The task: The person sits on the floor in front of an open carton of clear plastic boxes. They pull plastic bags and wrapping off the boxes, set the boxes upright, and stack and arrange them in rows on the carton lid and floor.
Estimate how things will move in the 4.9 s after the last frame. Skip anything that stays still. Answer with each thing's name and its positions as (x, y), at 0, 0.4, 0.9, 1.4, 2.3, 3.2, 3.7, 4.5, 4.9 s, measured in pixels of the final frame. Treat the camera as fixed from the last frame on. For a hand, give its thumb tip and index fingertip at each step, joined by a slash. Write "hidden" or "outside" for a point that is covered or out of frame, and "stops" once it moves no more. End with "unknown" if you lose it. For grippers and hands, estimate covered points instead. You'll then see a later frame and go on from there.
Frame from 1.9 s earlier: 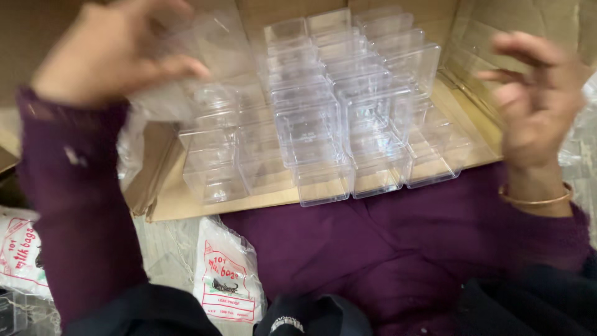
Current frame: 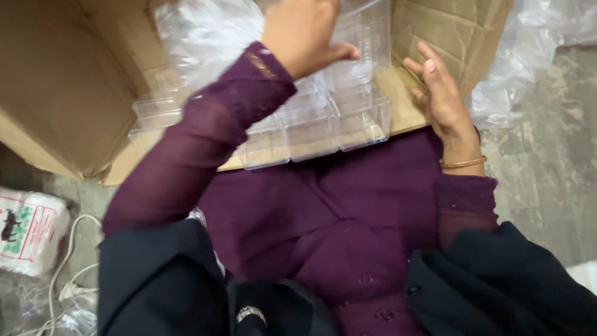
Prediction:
clear plastic bag: (210, 42) (241, 57) (145, 154) (218, 217) stops
left hand: (359, 55)/(331, 13) (355, 79)/(340, 25) (218, 217)/(222, 212) (252, 155)/(258, 145) (244, 151)/(255, 151) (230, 143)/(243, 155) (235, 145)/(246, 159) (232, 151)/(243, 158) (225, 172)/(230, 180)
right hand: (430, 59)/(420, 44) (376, 83)/(384, 55) (384, 87)/(383, 65) (413, 89)/(407, 78) (402, 116)/(400, 107) (384, 125)/(391, 110) (384, 124)/(390, 111) (444, 110)/(453, 101) (467, 102)/(478, 112)

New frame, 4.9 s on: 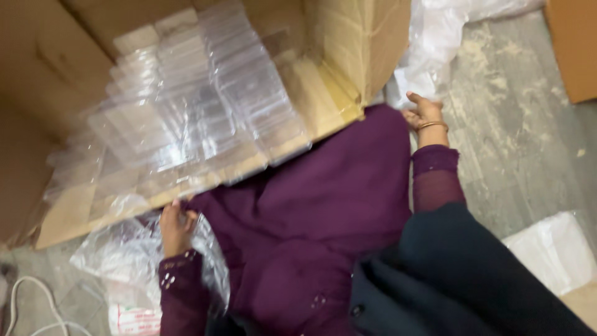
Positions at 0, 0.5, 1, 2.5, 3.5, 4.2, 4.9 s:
clear plastic bag: (149, 257) (149, 257) (149, 257) (231, 240) (191, 138) (198, 210) (250, 242)
clear plastic box: hidden hidden hidden hidden (176, 106) (204, 186) (254, 217)
clear box wrapped in a plastic bag: (420, 79) outside hidden hidden hidden hidden hidden
left hand: (174, 202)/(181, 209) (171, 213)/(179, 221) (182, 209)/(188, 201) (208, 204)/(229, 207) (128, 106)/(118, 101) (147, 195)/(157, 181) (205, 201)/(205, 196)
right hand: (403, 88)/(418, 96) (430, 4)/(427, 3) (404, 54)/(401, 53) (246, 185)/(254, 202) (193, 87)/(176, 69) (209, 151)/(203, 154) (254, 190)/(243, 204)

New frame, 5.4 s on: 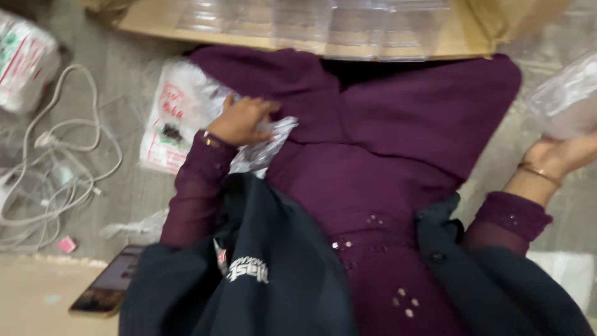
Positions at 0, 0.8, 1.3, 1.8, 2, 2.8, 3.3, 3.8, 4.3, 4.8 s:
clear plastic bag: (567, 98) outside hidden hidden hidden hidden hidden hidden hidden hidden
clear plastic bag: (257, 145) (204, 88) (333, 67) (362, 89) (379, 79) (387, 89) (413, 35) (432, 17) (419, 25) (469, 144)
clear plastic box: (571, 95) outside hidden hidden hidden hidden hidden hidden hidden hidden
clear plastic box: outside outside outside outside outside outside outside outside outside (492, 110)
left hand: (272, 137)/(274, 109) (212, 100)/(197, 87) (310, 43)/(306, 53) (352, 59)/(351, 51) (352, 57)/(353, 27) (350, 55)/(343, 68) outside outside outside (494, 72)/(505, 68)
right hand: outside outside (422, 73)/(413, 52) (367, 73)/(368, 67) (390, 61)/(383, 58) (472, 71)/(443, 95) outside outside outside (529, 100)/(526, 94)

